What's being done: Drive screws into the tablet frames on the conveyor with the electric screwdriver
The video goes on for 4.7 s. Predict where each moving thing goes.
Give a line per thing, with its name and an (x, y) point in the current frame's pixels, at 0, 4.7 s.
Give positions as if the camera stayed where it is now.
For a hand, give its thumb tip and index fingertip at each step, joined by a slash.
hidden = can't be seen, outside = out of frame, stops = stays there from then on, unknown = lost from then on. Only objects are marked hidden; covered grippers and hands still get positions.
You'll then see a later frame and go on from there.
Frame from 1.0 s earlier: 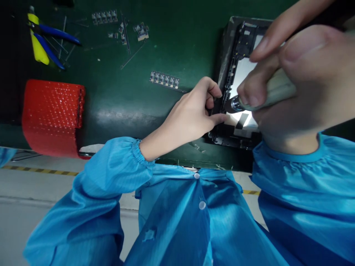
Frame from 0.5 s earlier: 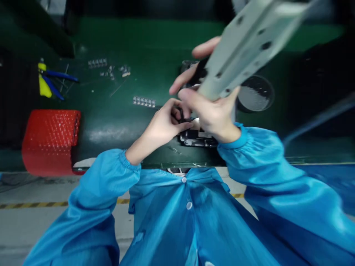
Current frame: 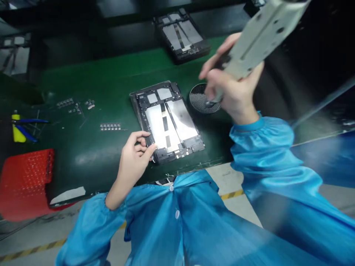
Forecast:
pale green electric screwdriver: (258, 41) (271, 59)
black tablet frame on tray: (168, 122) (251, 6)
black tablet frame on tray: (181, 35) (139, 43)
left hand: (158, 145)/(149, 135) (148, 70)/(136, 57)
right hand: (216, 72)/(227, 51) (237, 61)/(246, 58)

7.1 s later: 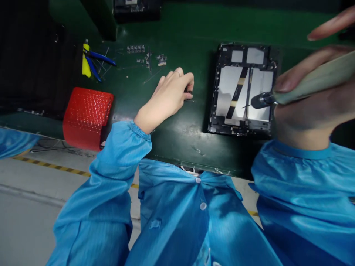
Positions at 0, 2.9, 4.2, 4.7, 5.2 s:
pale green electric screwdriver: hidden (295, 55) (353, 7) hidden outside
black tablet frame on tray: (244, 90) (238, 86) (241, 91) (261, 86) (262, 84)
strip of small circuit boards: (189, 92) (176, 90) (176, 90) (176, 90) hidden
left hand: (188, 98)/(190, 97) (217, 109)/(216, 98) (220, 111)/(212, 95) (225, 112)/(215, 98) (217, 110)/(214, 103)

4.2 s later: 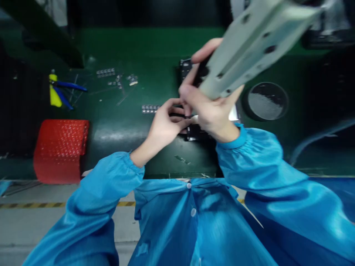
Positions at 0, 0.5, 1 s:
pale green electric screwdriver: (252, 46) outside outside
black tablet frame on tray: (206, 102) (213, 98) (210, 96)
left hand: (195, 121)/(185, 107) (198, 121)/(188, 109) (191, 120)/(188, 114)
right hand: (178, 92)/(192, 58) outside (353, 57)/outside

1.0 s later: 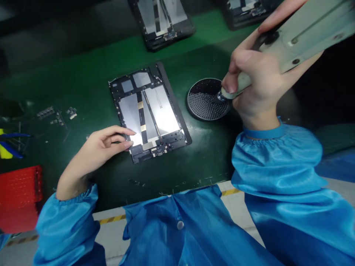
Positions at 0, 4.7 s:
pale green electric screwdriver: (302, 37) (286, 51)
black tablet frame on tray: (150, 112) (188, 8)
black tablet frame on tray: (163, 16) (113, 30)
left hand: (134, 143)/(134, 135) (111, 70)/(99, 51)

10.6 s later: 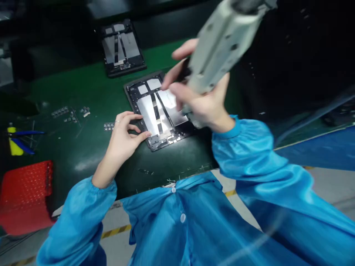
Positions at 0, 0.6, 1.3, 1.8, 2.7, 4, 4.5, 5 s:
pale green electric screwdriver: (222, 46) (260, 60) (252, 66) (151, 110) (137, 122) hidden hidden (245, 77)
black tablet frame on tray: (158, 109) (165, 110) (166, 111) (166, 110) (163, 107) (150, 71) (124, 51) (124, 51)
black tablet frame on tray: (122, 48) (122, 48) (122, 48) (122, 48) (122, 48) (122, 48) (82, 68) (89, 64)
left hand: (152, 133)/(143, 118) (153, 132)/(146, 112) (154, 133)/(148, 112) (155, 131)/(149, 110) (156, 129)/(153, 113) (146, 97)/(154, 83) (93, 94)/(79, 79) (97, 84)/(72, 73)
right hand: (170, 82)/(171, 56) (222, 69)/(232, 56) (214, 82)/(228, 58) (125, 110)/(136, 92) (121, 121)/(121, 105) unknown

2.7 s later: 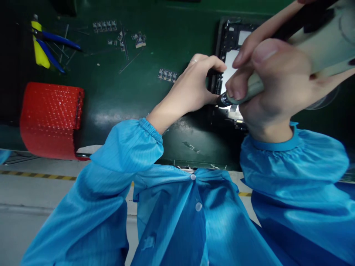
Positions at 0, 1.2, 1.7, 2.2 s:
pale green electric screwdriver: (313, 48) hidden hidden outside
black tablet frame on tray: (241, 70) (249, 2) outside outside
left hand: (214, 99)/(225, 74) (223, 46)/(243, 27) (143, 13)/outside outside

